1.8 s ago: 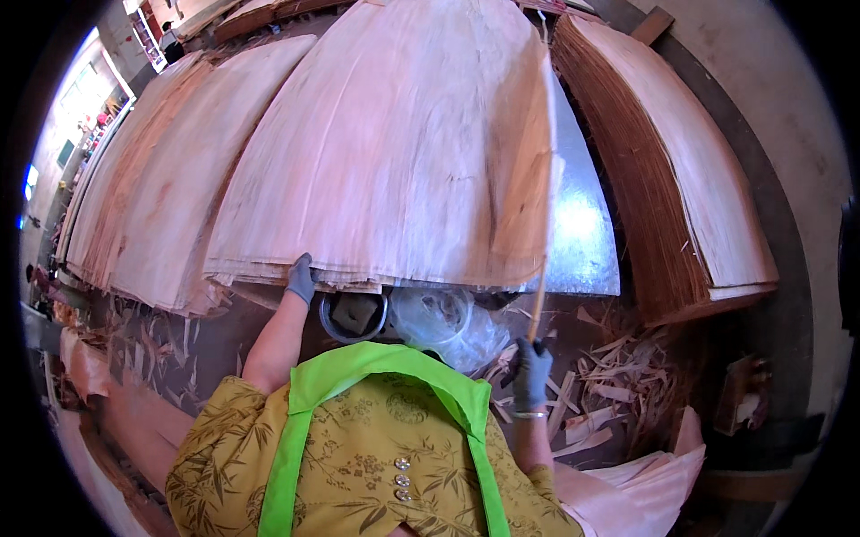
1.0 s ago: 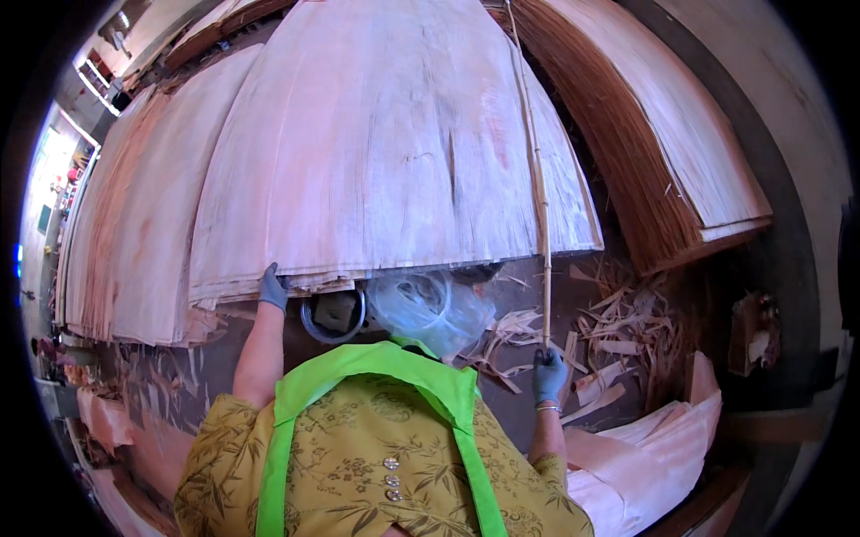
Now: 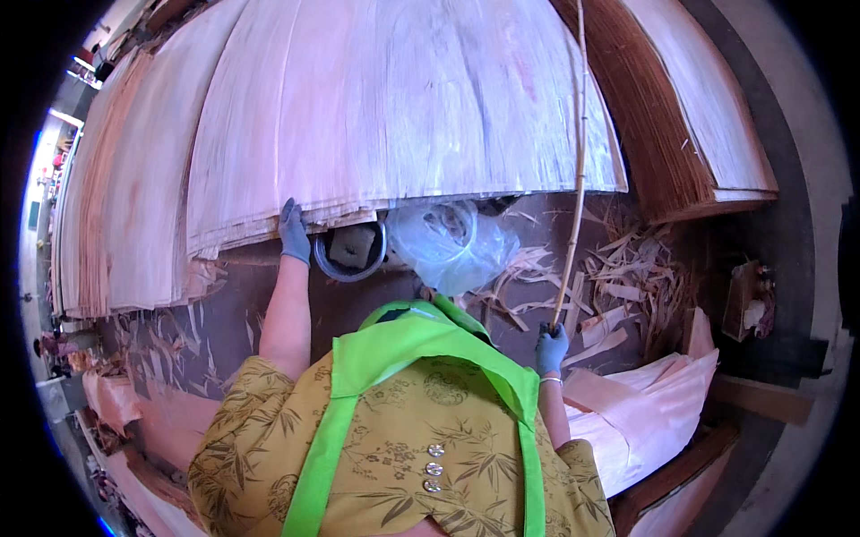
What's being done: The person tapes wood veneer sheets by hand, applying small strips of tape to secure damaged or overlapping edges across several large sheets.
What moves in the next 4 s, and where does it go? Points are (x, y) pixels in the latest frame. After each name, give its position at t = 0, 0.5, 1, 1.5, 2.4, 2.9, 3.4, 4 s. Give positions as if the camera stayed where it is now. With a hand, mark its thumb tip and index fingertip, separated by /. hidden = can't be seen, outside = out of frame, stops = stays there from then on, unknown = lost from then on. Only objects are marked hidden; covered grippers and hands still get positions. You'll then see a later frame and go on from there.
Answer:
long bamboo stick: (580, 168) (649, 155) (687, 120) (697, 109) stops
container lined with clear plastic bag: (443, 239) (443, 239) (443, 239) (443, 239) (430, 245) stops
black utility knife: hidden (611, 330) hidden hidden (483, 217) (467, 234) (463, 239) (462, 243)
left hand: (292, 210)/(288, 201) (312, 232)/(291, 219) (436, 253)/(421, 239) (465, 254)/(460, 238) (430, 278)/(428, 263) (408, 269)/(405, 257) (402, 276)/(397, 270) (395, 273)/(387, 264)
right hand: (542, 322)/(544, 326) (604, 313)/(603, 323) (726, 204)/(730, 205) (616, 217)/(610, 209) (466, 228)/(471, 228) (451, 244)/(455, 244) (451, 250)/(451, 246) (450, 250)/(448, 247)

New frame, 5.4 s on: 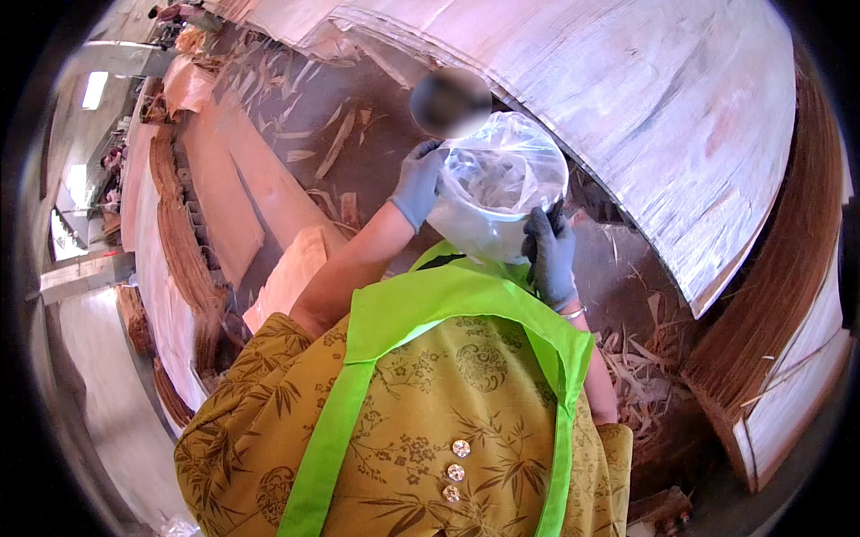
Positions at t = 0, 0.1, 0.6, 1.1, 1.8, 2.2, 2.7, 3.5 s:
container lined with clear plastic bag: (501, 179) (503, 180) (526, 168) (510, 133) (543, 153) (556, 165) (539, 164) (552, 173)
black utility knife: (555, 215) (568, 225) (674, 151) (663, 166) stops
left hand: (446, 150)/(450, 146) (446, 150)/(452, 145) (449, 126)/(469, 126) (475, 131)/(470, 110) (477, 123)/(482, 121) (471, 128)/(479, 129) (451, 126)/(465, 115) (475, 132)/(492, 125)
right hand: (539, 212)/(535, 219) (554, 215)/(550, 223) (666, 146)/(682, 142) (508, 182)/(498, 142) (510, 136)/(516, 113) (509, 145)/(517, 116) (492, 141)/(497, 117) (514, 144)/(519, 130)

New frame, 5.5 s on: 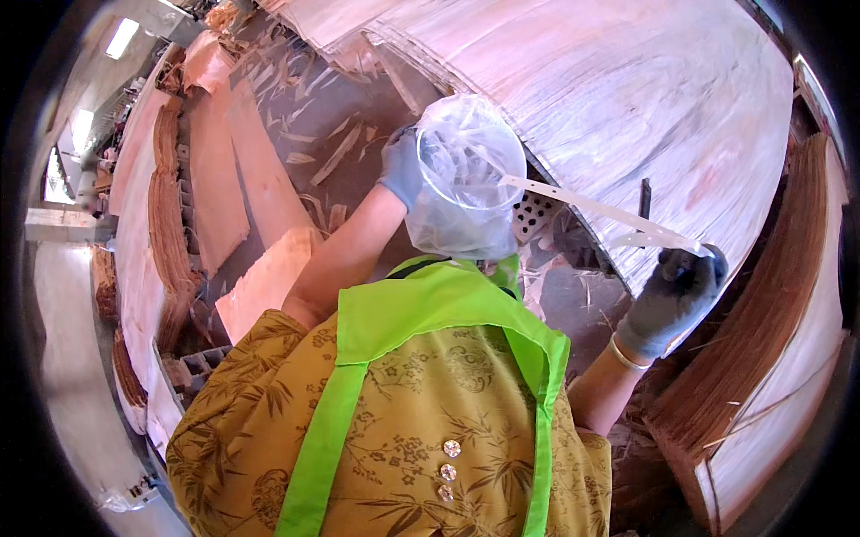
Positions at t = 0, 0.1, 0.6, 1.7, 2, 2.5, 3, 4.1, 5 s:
container lined with clear plastic bag: (468, 168) (478, 160) (443, 113) (461, 188) (453, 186) (464, 189) (464, 182) (520, 207) (520, 205)
white perforated tape strip: (605, 211) (634, 213) (546, 216) (525, 187) (571, 161) (599, 159) (696, 177) (728, 366) (625, 345)
left hand: (418, 132)/(431, 134) (415, 130)/(427, 130) (391, 85)/(405, 78) (467, 150)/(459, 137) (454, 140)/(454, 131) (467, 144)/(466, 128) (446, 146)/(451, 127) (499, 165)/(497, 155) (559, 213)/(561, 217)
right hand: (690, 259)/(695, 253) (718, 274)/(734, 263) (619, 305)/(614, 297) (562, 196)/(541, 194) (700, 230)/(686, 193) (721, 241)/(723, 190) (763, 256)/(789, 241) (755, 461)/(778, 452) (644, 481)/(637, 483)

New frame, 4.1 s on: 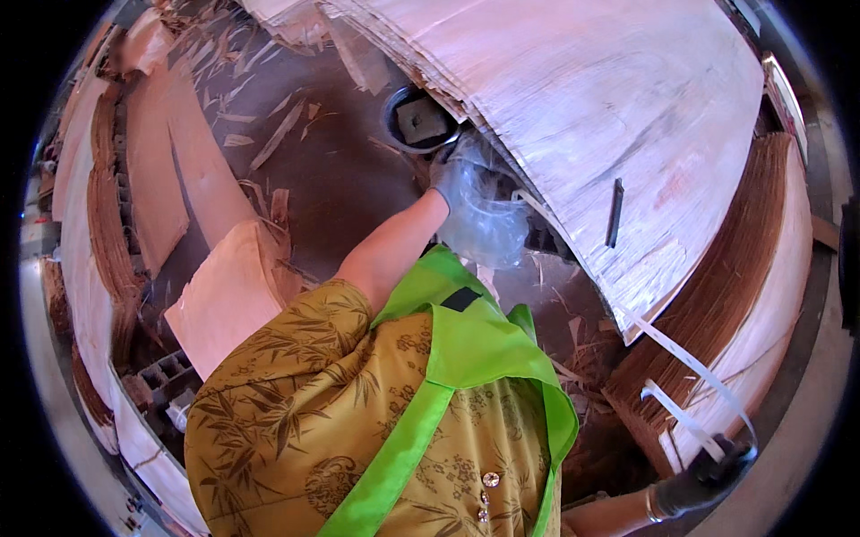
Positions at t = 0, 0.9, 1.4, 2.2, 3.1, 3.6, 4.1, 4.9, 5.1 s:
white perforated tape strip: (699, 369) (601, 346) (601, 332) (658, 376) (651, 299) (484, 363) (482, 363) (516, 331) (520, 345)
left hand: (463, 155)/(461, 143) (529, 210)/(531, 214) (523, 187)/(532, 184) (492, 259)/(498, 260) (437, 277)/(468, 211) (422, 344)/(459, 330) (448, 390)/(468, 375) (402, 321)/(415, 316) (418, 322)/(431, 314)
right hand: (725, 451)/(745, 443) (625, 465)/(618, 466) (632, 429)/(623, 431) (698, 378)/(699, 354) (770, 322)/(775, 290) (741, 282)/(743, 265) (729, 265)/(729, 247) (643, 367)/(641, 359) (619, 388)/(614, 378)

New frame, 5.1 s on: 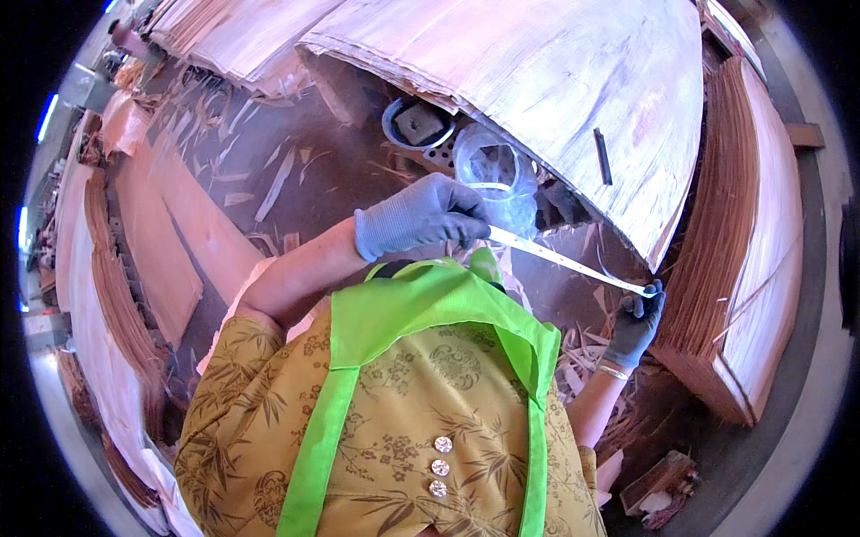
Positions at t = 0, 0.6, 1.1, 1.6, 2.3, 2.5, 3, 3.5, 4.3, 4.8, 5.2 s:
black utility knife: (602, 157) (602, 157) (602, 157) (602, 157) (602, 157) (602, 157) (602, 157) (602, 161) (631, 179) (554, 219) (683, 179)
white perforated tape strip: (564, 262) (517, 243) (463, 227) (486, 242) (518, 226) (495, 219) (499, 209) (499, 206) (492, 213) (505, 213) (494, 140)
left hand: (481, 237)/(489, 232) (498, 233)/(507, 227) (396, 200)/(407, 195) (476, 251)/(479, 225) (384, 205)/(365, 150) (398, 215)/(384, 159) (481, 218)/(489, 204) (489, 198)/(484, 193) (480, 212)/(471, 207) (485, 193)/(475, 187) (375, 125)/(373, 123)
right hand: (660, 294)/(653, 286) (530, 247)/(515, 228) (493, 243)/(491, 250) (491, 250)/(496, 247) (527, 233)/(516, 223) (506, 226)/(500, 223) (506, 209)/(500, 214) (608, 184)/(616, 178) (599, 180)/(591, 168) (529, 235)/(523, 236) (677, 184)/(671, 180)

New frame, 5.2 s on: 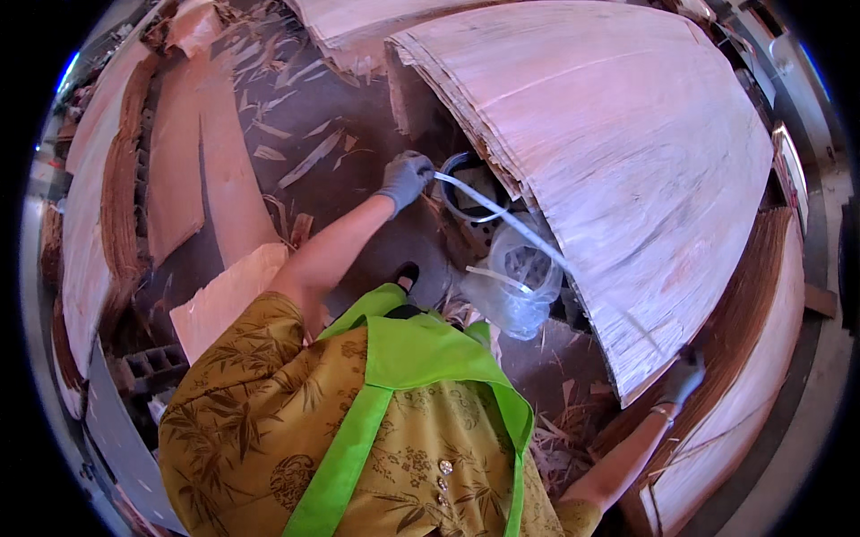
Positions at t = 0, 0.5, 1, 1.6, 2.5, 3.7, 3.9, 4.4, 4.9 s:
black utility knife: (687, 356) (484, 197) (481, 188) (462, 190) (623, 447) (680, 325) (682, 324) (668, 360) (697, 348)
white perforated tape strip: (537, 242) (532, 230) (552, 234) (208, 210) (587, 410) (651, 320) (651, 320) (614, 372) (629, 361)
left hand: (430, 175)/(428, 170) (459, 182)/(458, 176) (461, 182)/(459, 174) (205, 195)/(203, 198) (601, 412)/(607, 397) (637, 334)/(653, 316) (637, 334)/(656, 315) (638, 332)/(648, 324) (665, 333)/(671, 334)
right hand: (680, 351)/(677, 344) (481, 209)/(480, 210) (480, 197)/(482, 204) (452, 204)/(452, 197) (583, 418)/(580, 411) (651, 323)/(647, 325) (652, 323)/(648, 327) (635, 353)/(631, 358) (672, 339)/(670, 344)

